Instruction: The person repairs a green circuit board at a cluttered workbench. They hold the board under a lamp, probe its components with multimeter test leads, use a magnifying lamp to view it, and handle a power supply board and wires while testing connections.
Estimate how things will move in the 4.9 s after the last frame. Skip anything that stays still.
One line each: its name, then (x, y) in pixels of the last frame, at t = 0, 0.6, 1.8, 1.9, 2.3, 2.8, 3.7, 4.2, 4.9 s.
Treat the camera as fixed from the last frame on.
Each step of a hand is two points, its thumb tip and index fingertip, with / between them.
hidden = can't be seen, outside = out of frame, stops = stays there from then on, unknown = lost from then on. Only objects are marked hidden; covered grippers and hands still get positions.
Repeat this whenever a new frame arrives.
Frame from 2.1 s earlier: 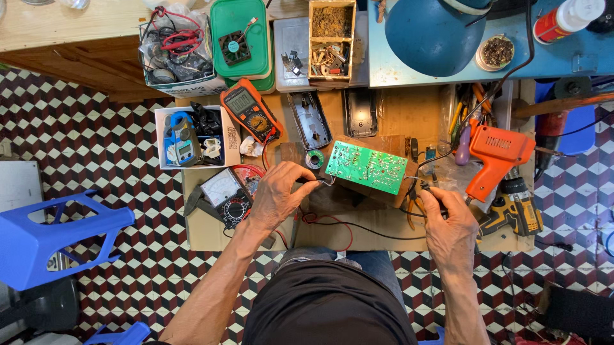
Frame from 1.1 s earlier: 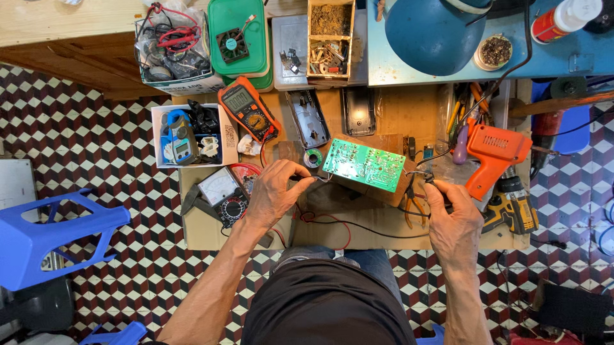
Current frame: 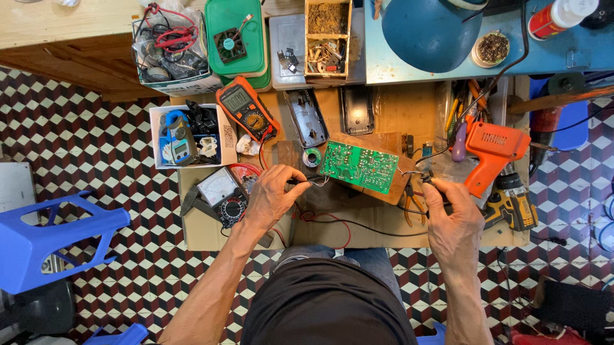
green and yellow circuit board with attached wires: (360, 167) (369, 176) (355, 161) (353, 160) (348, 142) (345, 132) (343, 131) (347, 130) (348, 123)
left hand: (308, 186)/(299, 182) (313, 185)/(305, 179) (305, 182)/(297, 177) (304, 181)/(296, 177) (300, 173)/(292, 169) (298, 167)/(289, 163) (297, 166)/(288, 162) (298, 164)/(289, 159) (299, 161)/(290, 157)
right hand: (427, 188)/(428, 183) (427, 189)/(433, 181) (394, 140)/(401, 135) (390, 138)/(396, 132) (386, 108)/(391, 106) (382, 96)/(384, 91) (381, 96)/(382, 92) (394, 100)/(394, 96) (394, 91)/(391, 102)

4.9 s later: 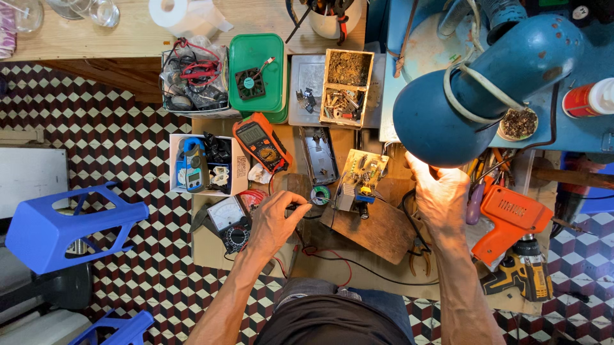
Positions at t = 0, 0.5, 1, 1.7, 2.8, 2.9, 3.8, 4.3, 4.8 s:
green and yellow circuit board with attached wires: (362, 179) (362, 176) (364, 174) (369, 176) (368, 226) (369, 224) (367, 213) stops
left hand: (308, 208)/(300, 203) (308, 206)/(300, 201) (310, 205)/(302, 200) (311, 207)/(304, 202) (315, 216)/(311, 209) (318, 209)/(313, 202) (354, 209)/(319, 166) (358, 207)/(319, 166) (362, 207)/(322, 167)
right hand: (412, 157)/(408, 165) (410, 150)/(412, 148) (419, 154)/(415, 157) (435, 164)/(432, 166) (444, 218)/(448, 222) (440, 206)/(445, 209) (431, 195)/(445, 187) (403, 206)/(413, 210) (402, 204)/(418, 211)

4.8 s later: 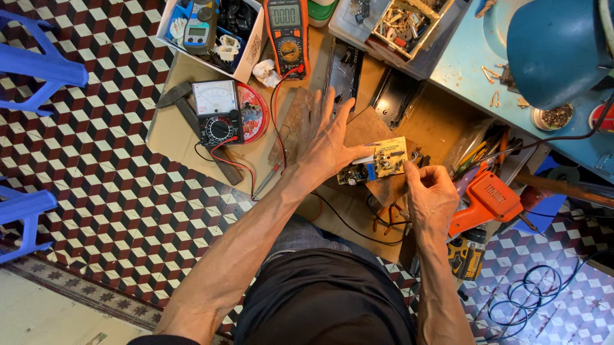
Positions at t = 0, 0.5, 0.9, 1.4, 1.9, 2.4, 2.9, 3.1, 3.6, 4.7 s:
green and yellow circuit board with attached wires: (374, 161) (373, 161) (374, 161) (374, 161) (373, 162) (372, 163) (361, 171) (348, 178) (360, 166) (389, 145)
left hand: (371, 153)/(349, 98) (371, 154)/(351, 98) (372, 154)/(350, 98) (372, 155)/(350, 99) (371, 155)/(348, 100) (367, 155)/(347, 102) (353, 159)/(336, 107) (340, 165)/(324, 113) (350, 154)/(336, 108) (354, 152)/(342, 152)
right hand: (410, 164)/(418, 177) (410, 162)/(418, 179) (415, 161)/(416, 176) (417, 161)/(417, 176) (416, 161)/(416, 175) (413, 161)/(413, 176) (462, 183)/(452, 186) outside/(584, 214) outside (410, 151)/(455, 111)

